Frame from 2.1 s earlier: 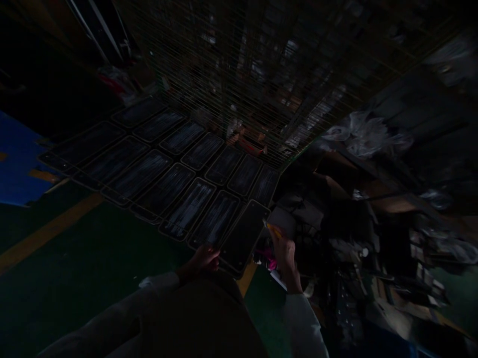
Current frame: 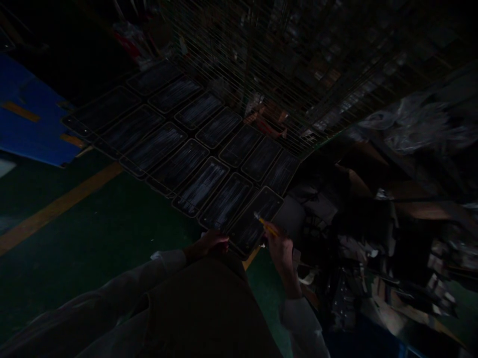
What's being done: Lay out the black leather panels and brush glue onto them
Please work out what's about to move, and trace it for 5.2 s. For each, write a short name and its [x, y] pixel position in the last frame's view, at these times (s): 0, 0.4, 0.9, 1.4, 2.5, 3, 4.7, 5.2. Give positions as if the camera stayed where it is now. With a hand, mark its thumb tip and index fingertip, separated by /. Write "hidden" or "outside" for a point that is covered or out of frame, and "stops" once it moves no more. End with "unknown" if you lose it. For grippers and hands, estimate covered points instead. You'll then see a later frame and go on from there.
yellow-handled glue brush: [268, 226] [262, 217] [266, 220] [250, 235] hidden [284, 242] [278, 215] [255, 252]
right hand: [267, 230]/[264, 224] [260, 219]/[257, 213] [265, 221]/[262, 219] [248, 240]/[244, 234] unknown

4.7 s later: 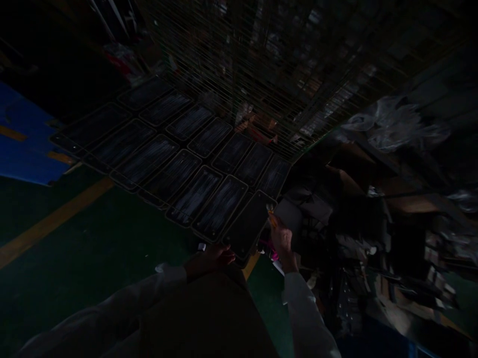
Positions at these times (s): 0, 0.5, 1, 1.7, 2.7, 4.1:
yellow-handled glue brush: [273, 219] [252, 258] [271, 224] [265, 221] [267, 208] [257, 243]
right hand: [271, 221]/[268, 213] [250, 262]/[245, 256] [269, 224]/[266, 219] [269, 215]/[265, 219] [267, 211]/[262, 208] [260, 245]/[256, 242]

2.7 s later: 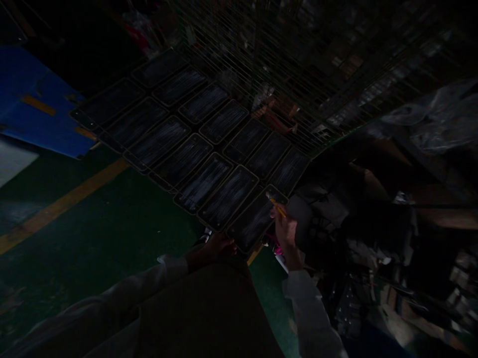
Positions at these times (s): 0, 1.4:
yellow-handled glue brush: [277, 206] [262, 242]
right hand: [276, 209]/[272, 205] [265, 244]/[261, 240]

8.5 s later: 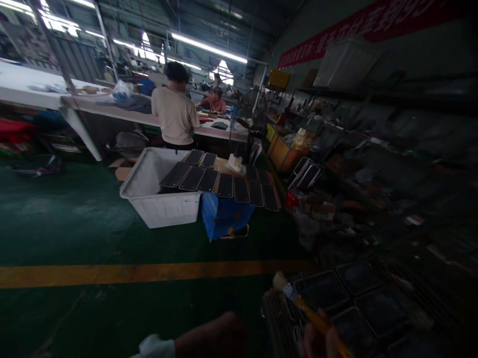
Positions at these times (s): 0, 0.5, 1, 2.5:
yellow-handled glue brush: hidden [266, 212] [259, 188] [241, 162]
left hand: [258, 357]/[250, 354] [238, 224]/[236, 225] [240, 197]/[240, 201] [213, 195]/[212, 202]

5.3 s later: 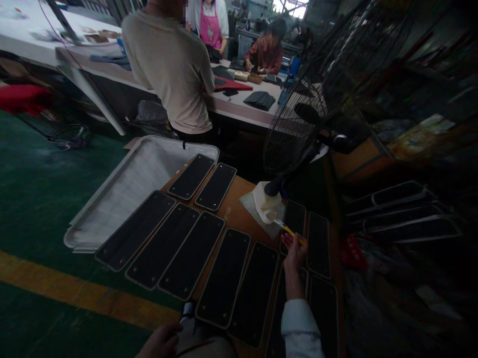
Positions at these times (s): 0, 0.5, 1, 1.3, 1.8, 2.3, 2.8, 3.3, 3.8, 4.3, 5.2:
yellow-handled glue brush: [288, 231] [281, 231] [278, 234] [253, 209] [226, 166] [227, 164] [215, 188] [220, 171] [216, 172] [212, 176] [199, 191]
right hand: [296, 232]/[297, 234] [282, 235]/[281, 232] [277, 239]/[277, 235] [251, 208]/[253, 208] [226, 166]/[229, 167] [225, 163]/[228, 164] [214, 191]/[214, 190] [220, 172]/[222, 172] [214, 174]/[216, 174] [211, 178]/[212, 177] [198, 193]/[198, 191]

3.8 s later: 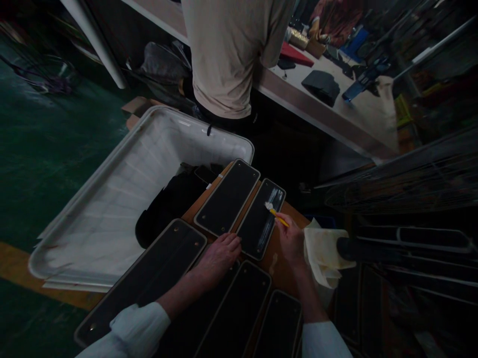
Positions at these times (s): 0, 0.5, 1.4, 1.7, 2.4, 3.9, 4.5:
yellow-handled glue brush: [277, 215] [278, 229] [258, 258] [277, 197] [276, 223] [235, 224] [229, 204]
left hand: [236, 254]/[242, 248] [235, 255]/[242, 250] [232, 261]/[238, 253] [232, 260]/[238, 253] [230, 262]/[236, 254] [200, 231]/[211, 223] [199, 231]/[210, 222]
right hand: [277, 220]/[275, 215] [280, 236]/[276, 229] [259, 265]/[255, 257] [277, 198]/[275, 193] [277, 231]/[275, 226] [236, 228]/[232, 223] [226, 211]/[226, 205]

